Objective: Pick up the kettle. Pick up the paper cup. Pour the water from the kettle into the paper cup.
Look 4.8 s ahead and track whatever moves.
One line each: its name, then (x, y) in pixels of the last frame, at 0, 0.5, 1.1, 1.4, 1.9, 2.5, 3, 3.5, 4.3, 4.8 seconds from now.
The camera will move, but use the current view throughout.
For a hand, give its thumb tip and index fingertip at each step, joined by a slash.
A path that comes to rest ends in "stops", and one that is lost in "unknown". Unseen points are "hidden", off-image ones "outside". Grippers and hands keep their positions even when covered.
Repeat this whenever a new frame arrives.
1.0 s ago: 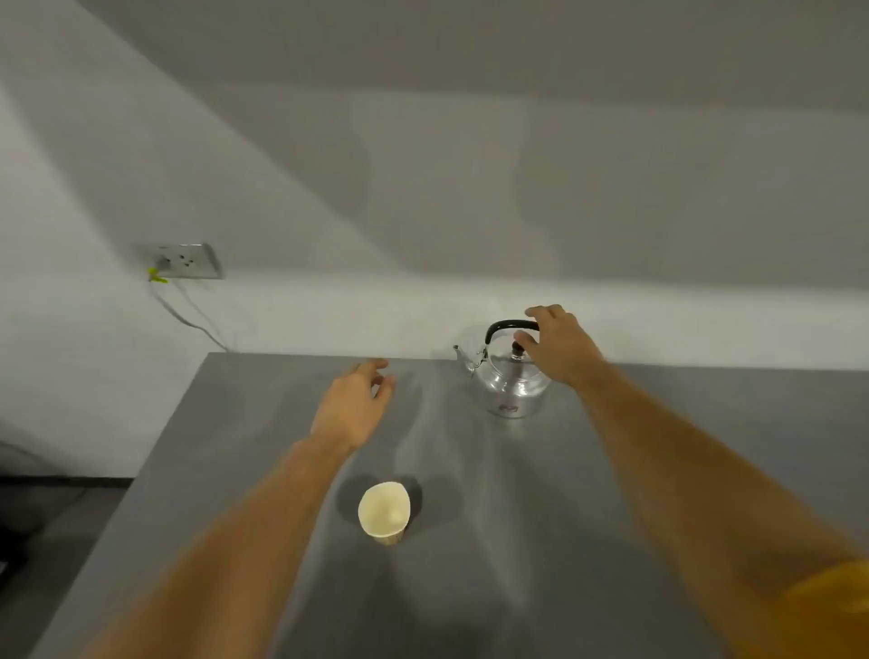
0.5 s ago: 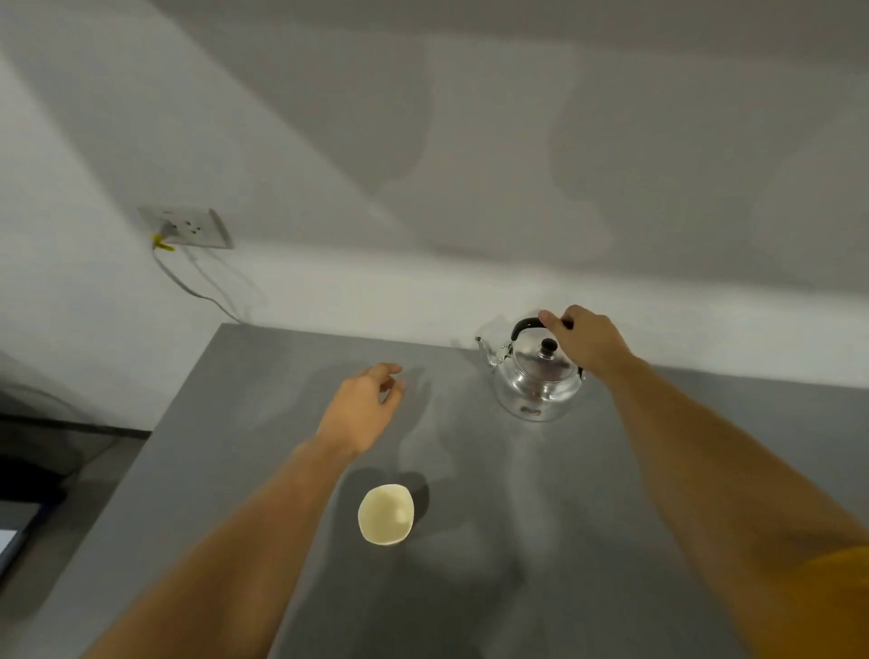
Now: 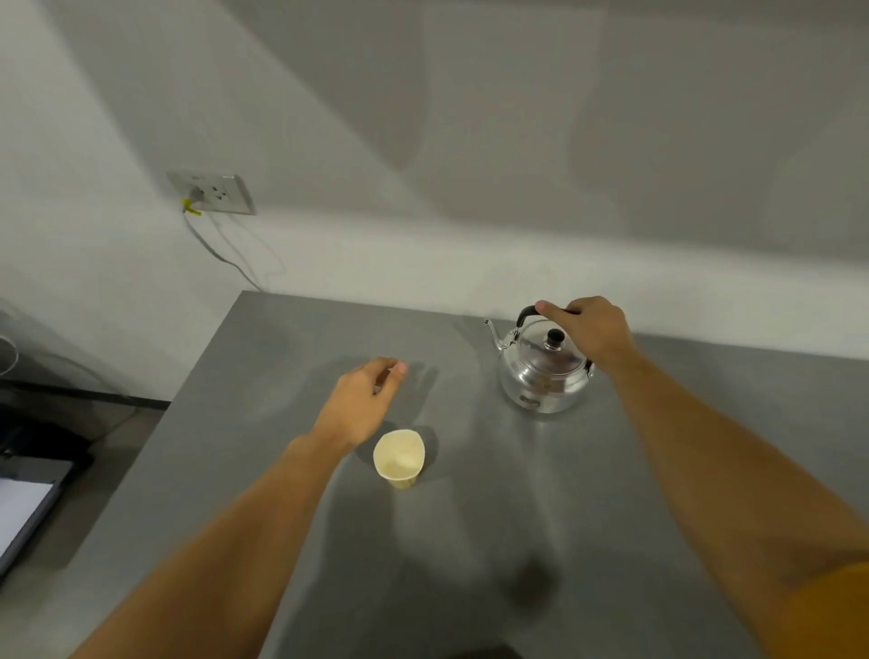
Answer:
silver metal kettle with black handle: (545, 368) (542, 432) (522, 489) (514, 487) (508, 480) (512, 468) (506, 464) stops
left hand: (401, 366)/(402, 369) (409, 483)/(379, 437) (426, 483)/(399, 452) stops
right hand: (538, 303)/(578, 333) (529, 355)/(584, 388) (479, 417)/(539, 445) (449, 416)/(509, 439) (427, 416)/(485, 429) (431, 411)/(479, 422) (419, 411)/(463, 420) stops

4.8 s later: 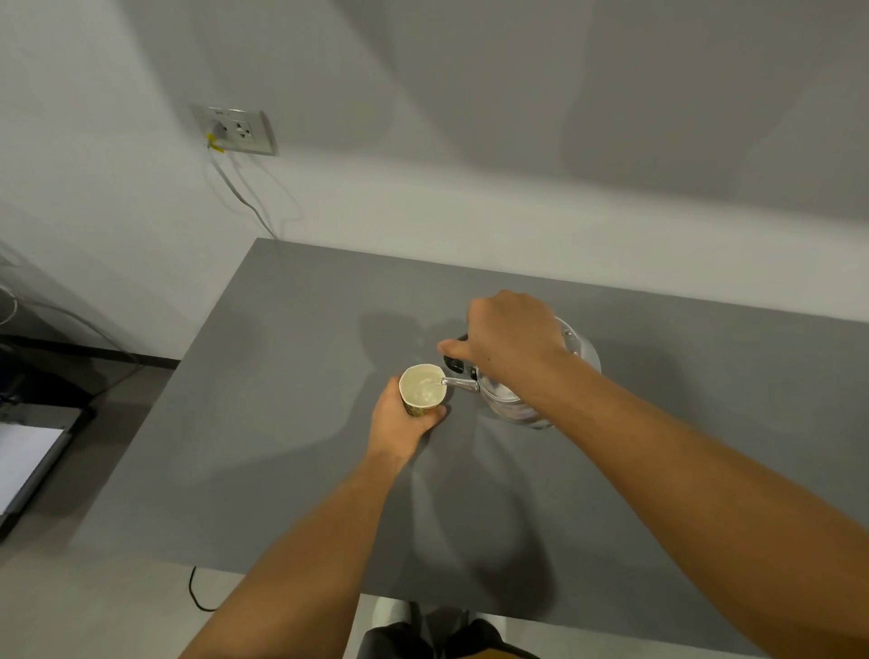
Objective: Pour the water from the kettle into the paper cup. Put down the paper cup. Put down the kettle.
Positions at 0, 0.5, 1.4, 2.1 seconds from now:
silver metal kettle with black handle: (534, 376) (527, 391) (557, 286) (539, 277)
left hand: (448, 411)/(422, 385) (446, 415)/(422, 382) (376, 332)/(378, 327) (387, 297)/(387, 292)
right hand: (448, 338)/(489, 341) (459, 335)/(516, 343) (546, 223)/(597, 242) (540, 216)/(567, 251)

